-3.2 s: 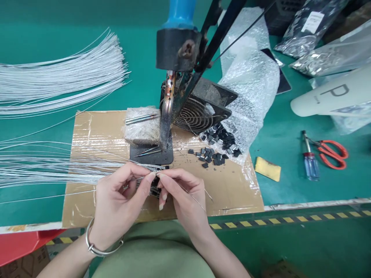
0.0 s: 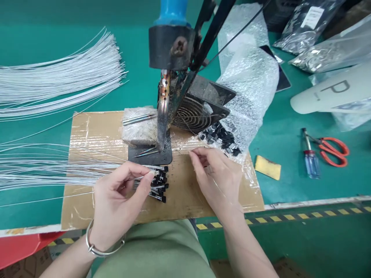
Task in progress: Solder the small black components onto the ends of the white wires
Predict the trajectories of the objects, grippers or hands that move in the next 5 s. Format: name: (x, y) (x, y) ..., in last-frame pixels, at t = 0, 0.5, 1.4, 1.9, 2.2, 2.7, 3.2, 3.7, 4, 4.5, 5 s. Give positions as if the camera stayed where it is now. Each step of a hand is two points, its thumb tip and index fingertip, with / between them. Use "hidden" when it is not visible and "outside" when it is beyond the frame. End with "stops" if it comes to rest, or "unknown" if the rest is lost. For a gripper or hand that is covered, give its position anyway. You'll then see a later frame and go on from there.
pair of white wires: (137, 179) (135, 177) (139, 178) (140, 177) (138, 174) (139, 167) (138, 160) stops
small black component: hidden (186, 159) (161, 171) (161, 171) (158, 169) (159, 162) (158, 156) stops
thin silver solder wire: (216, 184) (218, 187) (193, 189) (194, 189) (206, 187) (181, 176) (191, 184) stops
left hand: (148, 174)/(147, 177) (147, 174)/(147, 177) (154, 174)/(154, 181) (155, 175)/(154, 181) (153, 170)/(152, 178) (155, 163)/(153, 171) (155, 156)/(153, 162) (153, 155)/(152, 160) (154, 155)/(153, 159) (154, 155)/(152, 159) (151, 157)/(151, 160)
right hand: (193, 152)/(191, 156) (187, 158)/(185, 159) (165, 170)/(164, 171) (171, 167)/(164, 170) (216, 170)/(195, 180) (181, 168)/(180, 177) (175, 169)/(181, 178) (174, 166)/(182, 175) stops

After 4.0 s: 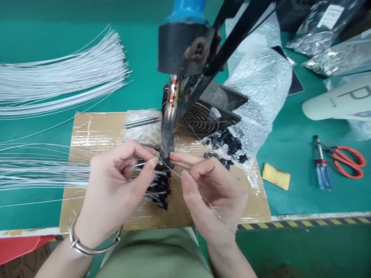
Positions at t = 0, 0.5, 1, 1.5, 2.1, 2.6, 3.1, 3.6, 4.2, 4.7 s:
right hand: (180, 174)/(189, 185) (180, 175)/(189, 186) (178, 175)/(187, 185) (179, 174)/(186, 184) (178, 175)/(185, 185) stops

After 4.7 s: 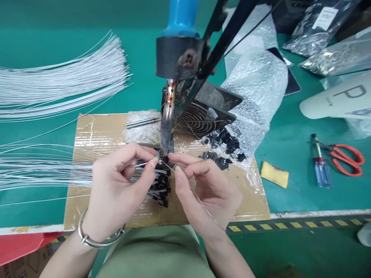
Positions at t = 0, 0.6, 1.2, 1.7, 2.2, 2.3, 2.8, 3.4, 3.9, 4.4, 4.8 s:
right hand: (176, 172)/(181, 183) (175, 173)/(179, 182) (174, 172)/(179, 181) (174, 172)/(179, 181) (174, 173)/(178, 181) (174, 173)/(178, 181) (174, 173)/(176, 181) stops

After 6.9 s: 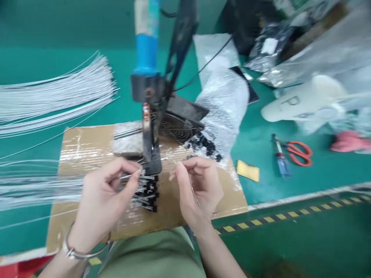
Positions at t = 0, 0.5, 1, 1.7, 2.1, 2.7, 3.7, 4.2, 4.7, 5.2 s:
pair of white wires: (125, 177) hidden hidden (117, 169) stops
thin silver solder wire: (194, 195) (216, 184) (234, 176) (228, 179) (226, 180) (227, 180) (167, 216) (170, 213) (173, 196) (172, 195)
pair of white wires: hidden hidden hidden hidden (55, 117) outside (77, 203) (96, 205) (113, 204) (113, 201)
right hand: (178, 169)/(178, 170) (249, 151)/(212, 150) (244, 162)/(215, 165) (223, 162)/(207, 168) (217, 162)/(204, 169) (216, 162)/(203, 170) (131, 205)/(136, 210) (138, 206)/(144, 216) (159, 189)/(159, 199) (160, 189)/(146, 199)

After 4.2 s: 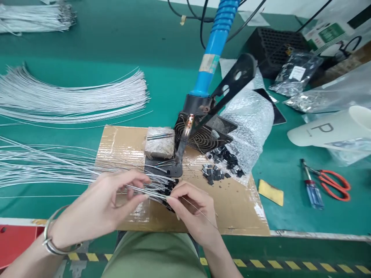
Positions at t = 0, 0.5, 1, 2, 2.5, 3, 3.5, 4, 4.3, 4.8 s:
thin silver solder wire: (196, 208) (198, 194) (198, 193) (199, 199) stops
pair of white wires: (132, 188) (145, 190) (146, 187) (149, 188) (151, 190) (153, 188) (152, 186) stops
left hand: (148, 195)/(150, 187) (162, 191)/(156, 201) (163, 188)/(159, 195) (163, 187)/(160, 195) (164, 189)/(161, 197) (165, 188)/(162, 195) (164, 186)/(163, 193) (164, 186)/(162, 193) (164, 185)/(163, 192) (164, 182)/(165, 189)
right hand: (167, 196)/(170, 207) (186, 186)/(184, 195) (187, 186)/(174, 192) (172, 187)/(170, 187) (175, 189)/(173, 193) (177, 186)/(173, 190) (176, 185)/(171, 190) (177, 185)/(171, 185) (177, 184)/(171, 188) (176, 184)/(171, 183)

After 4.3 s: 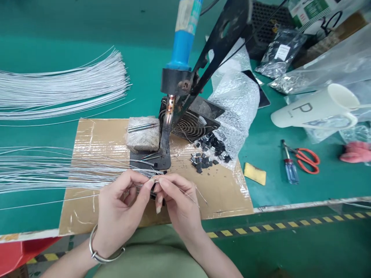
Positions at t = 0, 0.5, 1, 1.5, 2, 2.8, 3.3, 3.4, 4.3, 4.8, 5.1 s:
thin silver solder wire: (186, 192) (185, 192) (186, 192) (186, 191) (186, 191) (233, 202) (230, 200) (230, 201) (199, 189) (196, 191) (197, 191)
small black component: hidden hidden hidden hidden hidden (200, 170) (201, 171) (204, 171) (167, 176) (162, 176) (162, 176)
left hand: (149, 182)/(149, 189) (149, 179)/(150, 186) (149, 182)/(150, 188) (150, 185)/(149, 191) (150, 183)/(149, 190) (147, 180)/(149, 180) (150, 181)/(150, 182) (149, 180)/(148, 182) (152, 177)/(151, 180) (155, 179)/(158, 184) (156, 180)/(157, 185)
right hand: (161, 180)/(156, 184) (161, 180)/(156, 180) (160, 183)/(158, 182) (160, 184)/(159, 187) (161, 184)/(157, 185) (203, 171)/(204, 169) (205, 174)/(203, 173) (208, 173)/(205, 172) (169, 178)/(167, 172) stops

